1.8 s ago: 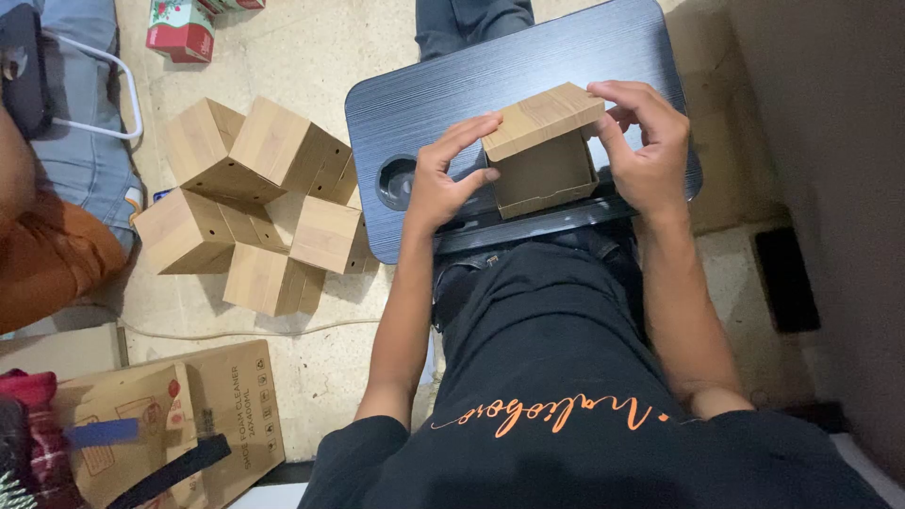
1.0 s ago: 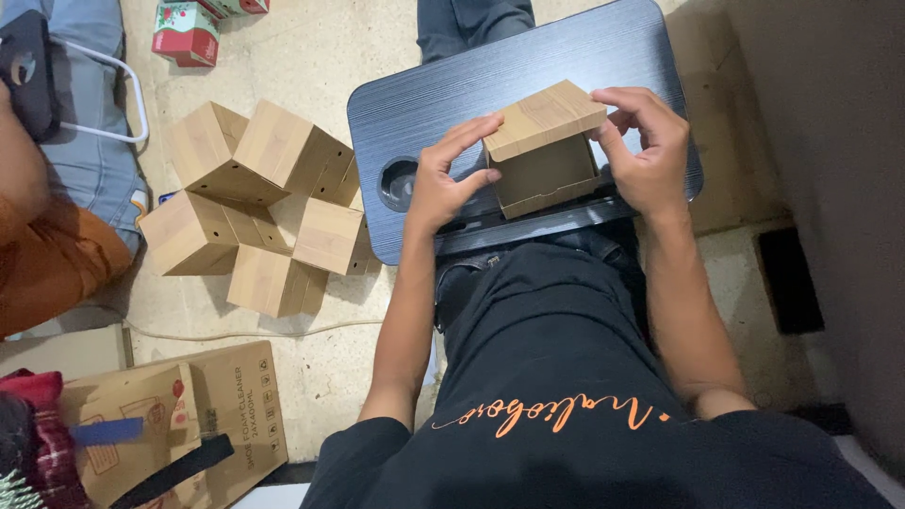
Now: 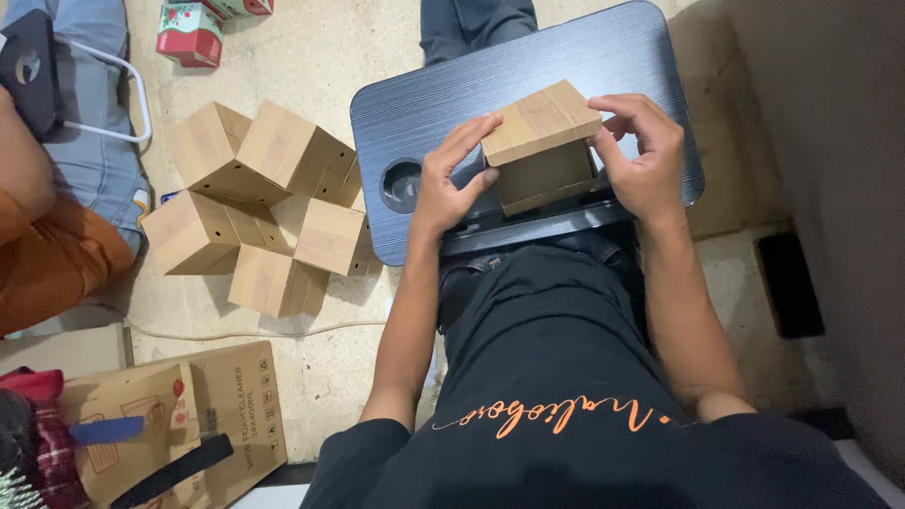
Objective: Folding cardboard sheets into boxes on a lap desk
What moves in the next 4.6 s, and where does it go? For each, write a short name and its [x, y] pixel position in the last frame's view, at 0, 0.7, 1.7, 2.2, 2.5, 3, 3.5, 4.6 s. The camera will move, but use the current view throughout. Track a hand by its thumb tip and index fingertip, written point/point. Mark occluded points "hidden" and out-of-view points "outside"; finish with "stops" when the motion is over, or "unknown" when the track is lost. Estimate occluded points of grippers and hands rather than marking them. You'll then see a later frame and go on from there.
left hand: [498, 167]/[497, 121] [500, 167]/[497, 121] [497, 175]/[488, 127] [496, 180]/[484, 135] [496, 177]/[482, 131] [507, 186]/[490, 146] [495, 182]/[484, 134] [503, 182]/[490, 136]

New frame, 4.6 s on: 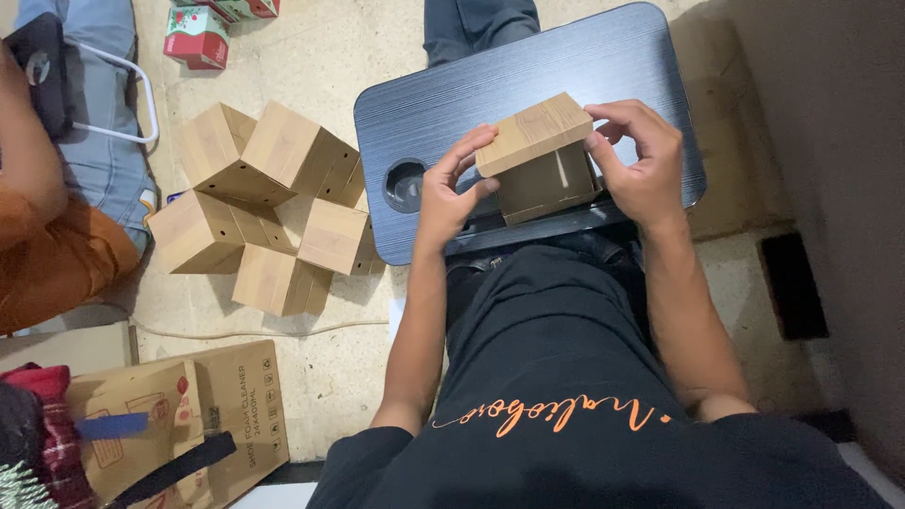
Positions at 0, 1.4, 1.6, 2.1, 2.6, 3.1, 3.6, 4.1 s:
right hand: [586, 128]/[586, 111] [589, 130]/[597, 98] [586, 131]/[596, 95] [592, 134]/[596, 100] [595, 126]/[597, 99] [590, 127]/[588, 113] [591, 129]/[587, 119] [591, 129]/[604, 90]

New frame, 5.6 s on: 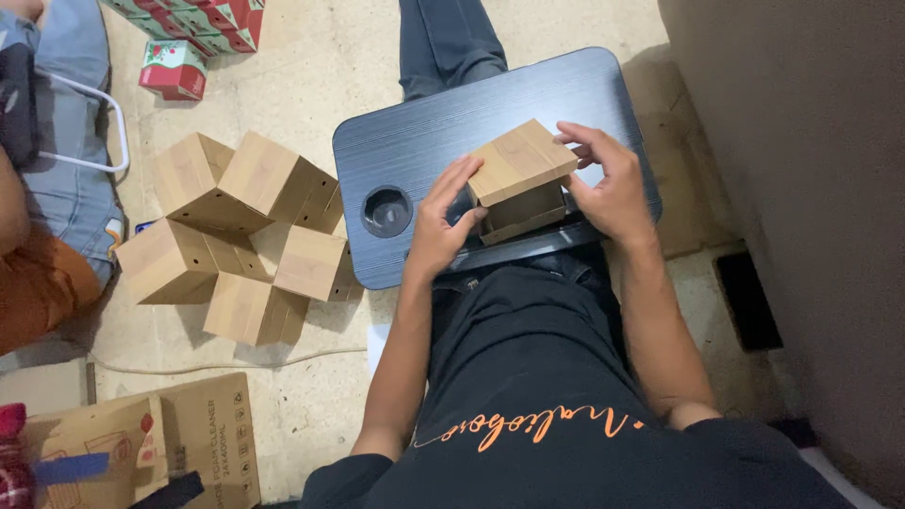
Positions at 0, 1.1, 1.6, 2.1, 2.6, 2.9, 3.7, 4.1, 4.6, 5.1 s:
wood-patterned cardboard box: [522, 178] [513, 177] [504, 184] [505, 197] [515, 180] [504, 184] [520, 180] [519, 180] [522, 180] [514, 188]
left hand: [488, 206]/[477, 160] [489, 206]/[438, 155] [494, 217]/[480, 186] [481, 206]/[478, 191] [479, 209]/[473, 187] [477, 212]/[473, 194] [475, 213]/[474, 187] [489, 217]/[473, 186] [502, 230]/[472, 178] [508, 253]/[493, 164]
right hand: [555, 169]/[559, 126] [551, 169]/[561, 139] [511, 197]/[497, 172] [486, 202]/[456, 193] [490, 203]/[475, 193] [496, 226]/[463, 185] [490, 224]/[476, 192] [522, 193]/[527, 136] [533, 225]/[560, 128] [535, 254]/[548, 151]

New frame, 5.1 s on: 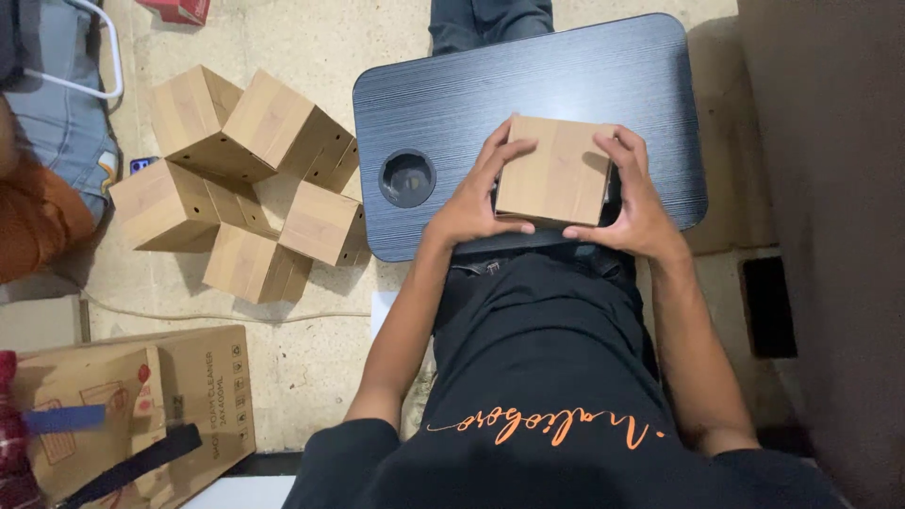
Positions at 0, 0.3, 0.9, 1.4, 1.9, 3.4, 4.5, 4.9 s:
wood-patterned cardboard box: [554, 171] [554, 176] [564, 170] [564, 168] [559, 172] [483, 160] [289, 224] [298, 217]
left hand: [539, 242]/[536, 142] [537, 246]/[527, 159] [534, 244]/[520, 142] [537, 242]/[504, 122] [532, 237]/[501, 122] [511, 189]/[453, 120] [324, 267]/[260, 196] [328, 252]/[264, 192]
right hand: [565, 245]/[599, 135] [564, 238]/[579, 163] [575, 227]/[626, 113] [563, 229]/[628, 114] [564, 244]/[622, 114] [543, 229]/[530, 199] [542, 212]/[527, 191] [537, 212]/[522, 192]

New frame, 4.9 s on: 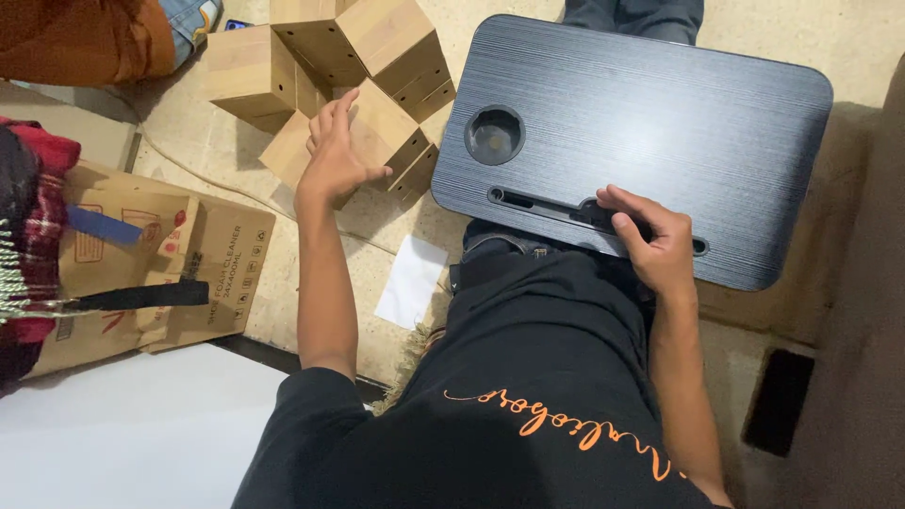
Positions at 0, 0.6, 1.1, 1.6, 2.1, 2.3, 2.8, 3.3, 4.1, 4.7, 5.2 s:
flat die-cut cardboard sheet: hidden hidden hidden hidden hidden hidden hidden hidden [801, 239] [801, 239] [829, 241]
left hand: [392, 175]/[358, 92] [394, 176]/[362, 94] [396, 177]/[354, 88] [396, 178]/[355, 90] [395, 179]/[356, 91] [396, 178]/[355, 91] [395, 180]/[353, 89] [398, 179]/[355, 92] [472, 191]/[475, 145] [533, 180]/[545, 169] [512, 160]/[521, 152]
right hand: [616, 214]/[609, 190] [614, 213]/[608, 191] [614, 213]/[608, 191] [615, 214]/[607, 191] [614, 214]/[607, 191] [616, 212]/[608, 191] [612, 213]/[607, 188] [611, 212]/[607, 187] [857, 229]/[866, 212] [698, 268]/[777, 258] [701, 281]/[721, 247]

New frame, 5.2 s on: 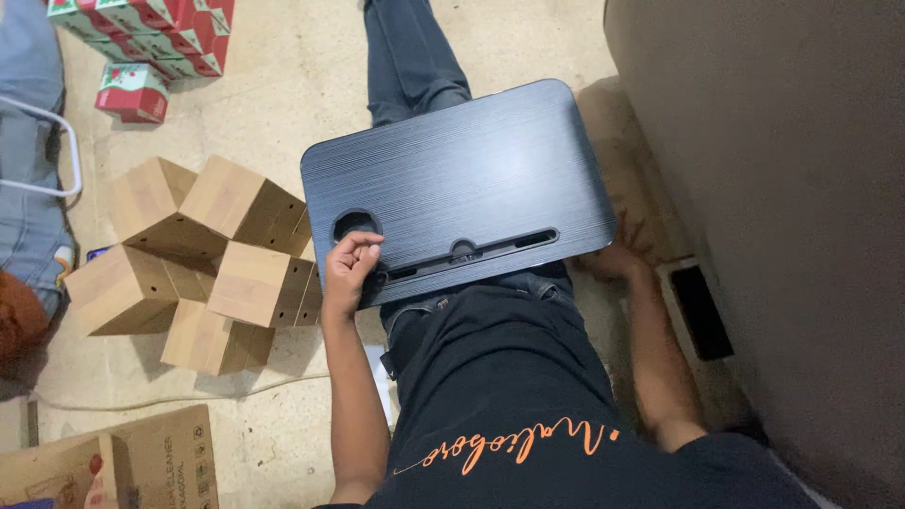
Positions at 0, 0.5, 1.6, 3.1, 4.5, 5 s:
flat die-cut cardboard sheet: [629, 184] [632, 183] [440, 223] [427, 246] [448, 157] [445, 157]
left hand: [376, 247]/[380, 238] [369, 243]/[375, 235] [365, 241]/[374, 233] [340, 235]/[337, 221] [470, 234]/[462, 200] [470, 235]/[459, 201]
right hand: [574, 258]/[575, 224] [598, 245]/[598, 232] [602, 318]/[575, 314] [477, 283]/[465, 235] [469, 243]/[474, 193] [497, 216]/[485, 180]

